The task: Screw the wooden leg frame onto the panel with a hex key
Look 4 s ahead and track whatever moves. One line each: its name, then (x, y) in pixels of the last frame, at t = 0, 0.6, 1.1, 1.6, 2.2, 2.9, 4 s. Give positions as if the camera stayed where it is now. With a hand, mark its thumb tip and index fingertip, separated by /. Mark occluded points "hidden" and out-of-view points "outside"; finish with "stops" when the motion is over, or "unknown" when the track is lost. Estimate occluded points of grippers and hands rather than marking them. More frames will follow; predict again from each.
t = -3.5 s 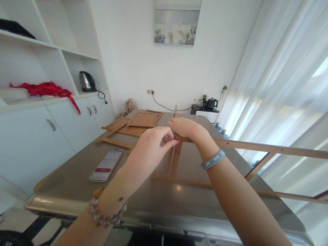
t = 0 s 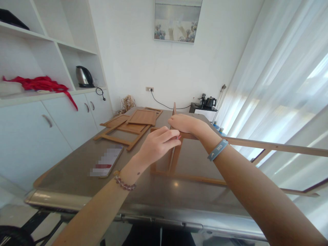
small metal hex key: (179, 137) (177, 137) (174, 140) (171, 138) (169, 136) (170, 133) (167, 130)
left hand: (178, 140)/(179, 142) (180, 148)/(182, 141) (171, 144)/(166, 144) (170, 137)/(160, 135) (170, 129)/(164, 128) (177, 129)/(169, 132) (177, 134)/(162, 122)

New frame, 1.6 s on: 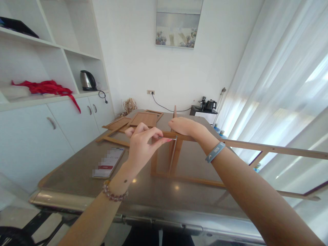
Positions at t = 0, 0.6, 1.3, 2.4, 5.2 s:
small metal hex key: (172, 139) (169, 138) (171, 135) (167, 132) (182, 128)
left hand: (171, 139)/(161, 137) (171, 131)/(165, 130) (177, 132)/(169, 134) (177, 136)/(163, 124) (179, 136)/(182, 131)

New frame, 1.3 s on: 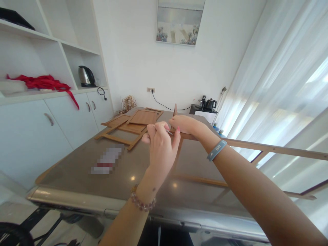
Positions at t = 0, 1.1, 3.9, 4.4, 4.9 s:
small metal hex key: (171, 133) (167, 130) (183, 127) (183, 145) (181, 155)
wooden panel: (175, 112) (175, 112) hidden (173, 114) (170, 119)
left hand: (178, 130)/(169, 132) (177, 135)/(163, 122) (179, 134)/(182, 130) (182, 138)/(184, 139) (176, 145)/(185, 146)

